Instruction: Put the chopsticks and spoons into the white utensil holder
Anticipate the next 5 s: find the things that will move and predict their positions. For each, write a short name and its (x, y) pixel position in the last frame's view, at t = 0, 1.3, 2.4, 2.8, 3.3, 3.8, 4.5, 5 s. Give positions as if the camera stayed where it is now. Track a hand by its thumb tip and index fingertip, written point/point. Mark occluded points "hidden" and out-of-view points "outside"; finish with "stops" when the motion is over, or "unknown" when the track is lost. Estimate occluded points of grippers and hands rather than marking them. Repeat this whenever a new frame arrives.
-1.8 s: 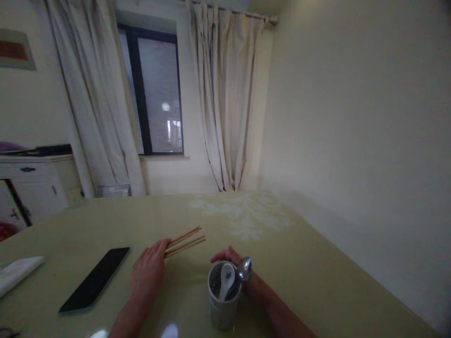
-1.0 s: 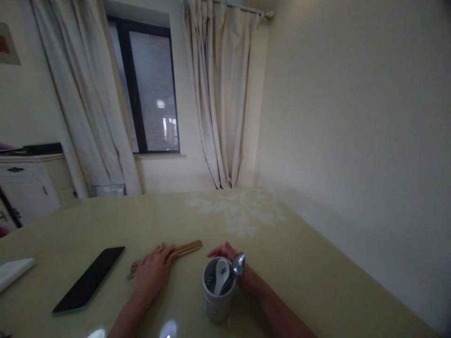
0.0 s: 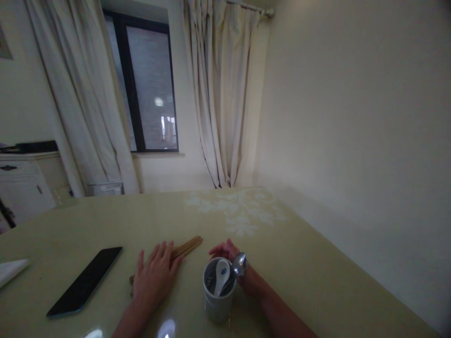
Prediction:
long metal spoon: (236, 269) (236, 269) (226, 262) (244, 239) (214, 247) (169, 238) (176, 246) (182, 250)
short round metal spoon: hidden hidden (241, 277) (241, 277) (241, 277) (241, 277) (242, 277) (251, 226)
bunch of wooden chopsticks: (174, 254) (169, 266) stops
left hand: (178, 257)/(172, 244) (220, 306)/(212, 251) (223, 302)/(213, 252) (226, 316)/(218, 255) (205, 258)/(206, 250) (160, 245)/(164, 246) (171, 250)/(172, 253) (175, 254)/(177, 257)
right hand: (230, 238)/(211, 254) (253, 265)/(236, 246) (227, 244)/(229, 253) (267, 222)/(264, 224) (235, 233)/(231, 241) (244, 228)/(236, 234) (246, 266)/(243, 253) (265, 220)/(269, 222)

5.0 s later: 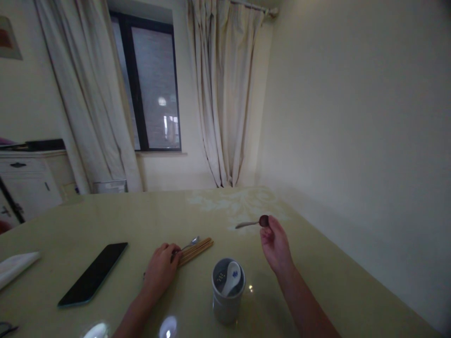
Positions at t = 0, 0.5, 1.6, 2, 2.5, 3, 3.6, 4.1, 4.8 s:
white utensil holder: (228, 292) (228, 292) (228, 292) (224, 278) (224, 281) (224, 281) (224, 281) (209, 264) (197, 245)
white ceramic spoon: (232, 277) (232, 277) (230, 278) (238, 237) (217, 248) (166, 240) (163, 250) (177, 252) (177, 252)
long metal spoon: (186, 246) (168, 253) (168, 253) (168, 253) (168, 253) (168, 253) (168, 253) (168, 253) hidden
short round metal spoon: (254, 223) (213, 246) (186, 248) (186, 248) (186, 248) (186, 248) (186, 248) (186, 248) hidden
bunch of wooden chopsticks: (185, 257) (185, 257) (185, 257) (185, 257) (185, 257) (185, 257) (185, 257) (180, 265) (172, 256)
left hand: (178, 251)/(179, 253) (190, 249)/(195, 239) (205, 262)/(214, 247) (221, 283)/(220, 250) (206, 260)/(214, 249) (157, 244)/(162, 240) (154, 251)/(158, 248) (187, 262)/(193, 251) (176, 250)/(174, 239)
right hand: (268, 218)/(271, 220) (224, 239)/(228, 239) (229, 265)/(228, 256) (246, 226)/(246, 230) (221, 244)/(223, 247) (233, 232)/(230, 239) (246, 275)/(222, 245) (209, 283)/(210, 246) (190, 258)/(200, 232)

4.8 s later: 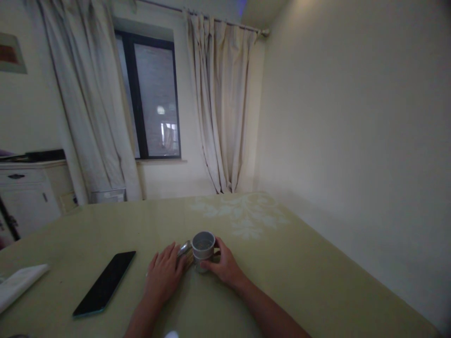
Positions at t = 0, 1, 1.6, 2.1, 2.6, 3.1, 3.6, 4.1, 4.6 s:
white utensil holder: (204, 252) (234, 263) (239, 284) (241, 287) stops
long metal spoon: hidden (201, 261) (209, 254) stops
bunch of wooden chopsticks: (187, 260) (205, 265) (212, 258) stops
wooden chopstick: hidden hidden hidden hidden (221, 265) (241, 248) (249, 255) (246, 252) (246, 252)
wooden chopstick: hidden hidden hidden hidden hidden hidden (221, 261) (238, 256) (272, 235)
left hand: (183, 258)/(180, 247) (196, 266)/(196, 248) (202, 270)/(204, 269) (208, 274)/(209, 280) (211, 277)/(211, 282) (209, 261)/(212, 269) (209, 271)/(209, 277) (223, 270)/(229, 269) (203, 264)/(206, 265)
right hand: (199, 264)/(206, 238) (233, 286)/(228, 251) (252, 322)/(228, 269) (249, 245)/(236, 260) (234, 256)/(240, 270) (254, 234)/(250, 239) (260, 235)/(254, 237) (237, 252)/(234, 250) (280, 226)/(277, 223)

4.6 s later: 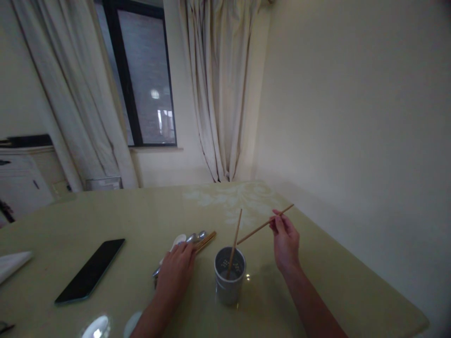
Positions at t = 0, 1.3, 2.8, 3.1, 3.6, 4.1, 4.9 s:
wooden chopstick: (265, 224) (244, 243) (244, 243) (244, 243) (244, 243) hidden hidden
wooden chopstick: hidden (225, 242) (250, 248) (250, 248) (250, 248) hidden hidden
wooden chopstick: hidden hidden (264, 224) (267, 227) (249, 244) hidden hidden
wooden chopstick: hidden hidden hidden hidden (205, 241) (233, 241) (250, 244)
wooden chopstick: hidden hidden hidden hidden hidden (206, 238) (199, 245)
left hand: (193, 251)/(197, 252) (209, 252)/(214, 252) (187, 253)/(193, 251) (186, 253)/(189, 253) (192, 251)/(194, 254) (209, 253)/(216, 249) (181, 255)/(186, 252)
right hand: (274, 215)/(272, 212) (239, 229)/(235, 233) (277, 215)/(275, 216) (282, 215)/(280, 215) (245, 234)/(241, 239) (243, 228)/(240, 230) (260, 224)/(253, 227)

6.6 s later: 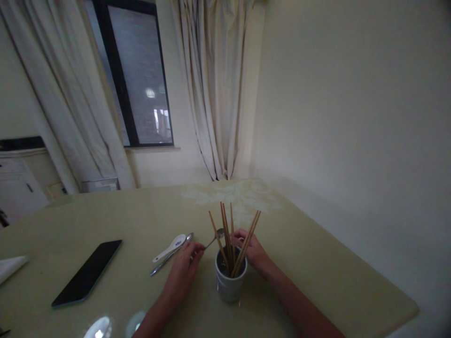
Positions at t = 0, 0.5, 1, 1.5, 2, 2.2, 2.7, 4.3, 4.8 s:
white utensil holder: (230, 276) (230, 276) (230, 276) (230, 276) (230, 276) (230, 276) (231, 273) (221, 266) (222, 264)
white ceramic spoon: (171, 247) (171, 247) (171, 247) (171, 247) (171, 247) (171, 247) (171, 247) hidden (262, 226)
long metal spoon: (173, 253) (173, 253) (173, 253) (184, 247) (216, 250) (218, 246) (267, 231) (255, 201) (255, 201)
short round metal spoon: (211, 242) (266, 230) (258, 236) (237, 237) stops
left hand: (201, 250)/(204, 253) (184, 249)/(190, 245) (173, 252)/(178, 249) (177, 252)/(179, 254) (212, 252)/(213, 256) (211, 250)/(215, 252) (231, 289)/(227, 254) (209, 254)/(217, 243) (223, 284)/(219, 246)
right hand: (230, 236)/(229, 242) (274, 212)/(274, 214) (272, 220)/(271, 220) (253, 222)/(251, 234) (225, 240)/(224, 242) (229, 237)/(228, 236) (283, 214)/(283, 213) (229, 230)/(230, 235) (272, 215)/(270, 217)

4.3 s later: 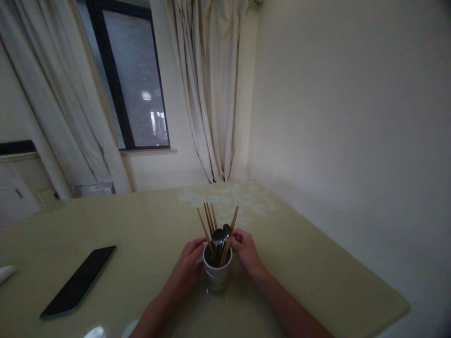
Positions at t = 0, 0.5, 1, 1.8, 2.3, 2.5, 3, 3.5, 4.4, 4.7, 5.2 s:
white utensil holder: (218, 269) (218, 268) (218, 267) (248, 221) (249, 218) (249, 217) (249, 217) (249, 215) (248, 216) (244, 218) hidden
white ceramic spoon: hidden (259, 227) (244, 208) stops
left hand: (206, 258)/(213, 246) (219, 288)/(215, 249) (218, 281)/(214, 250) (205, 263)/(201, 242) (203, 257)/(204, 252) (202, 256)/(203, 263) (210, 267)/(202, 281) (210, 268)/(203, 282) (209, 268)/(202, 281) (209, 267)/(202, 280) (190, 233)/(187, 221)
right hand: (225, 233)/(226, 237) (268, 217)/(266, 218) (231, 250)/(234, 235) (242, 221)/(249, 215) (246, 223)/(254, 214) (247, 223)/(255, 215) (247, 224)/(254, 217) (245, 223)/(253, 216) (244, 224)/(254, 216) (241, 226)/(248, 217) unknown

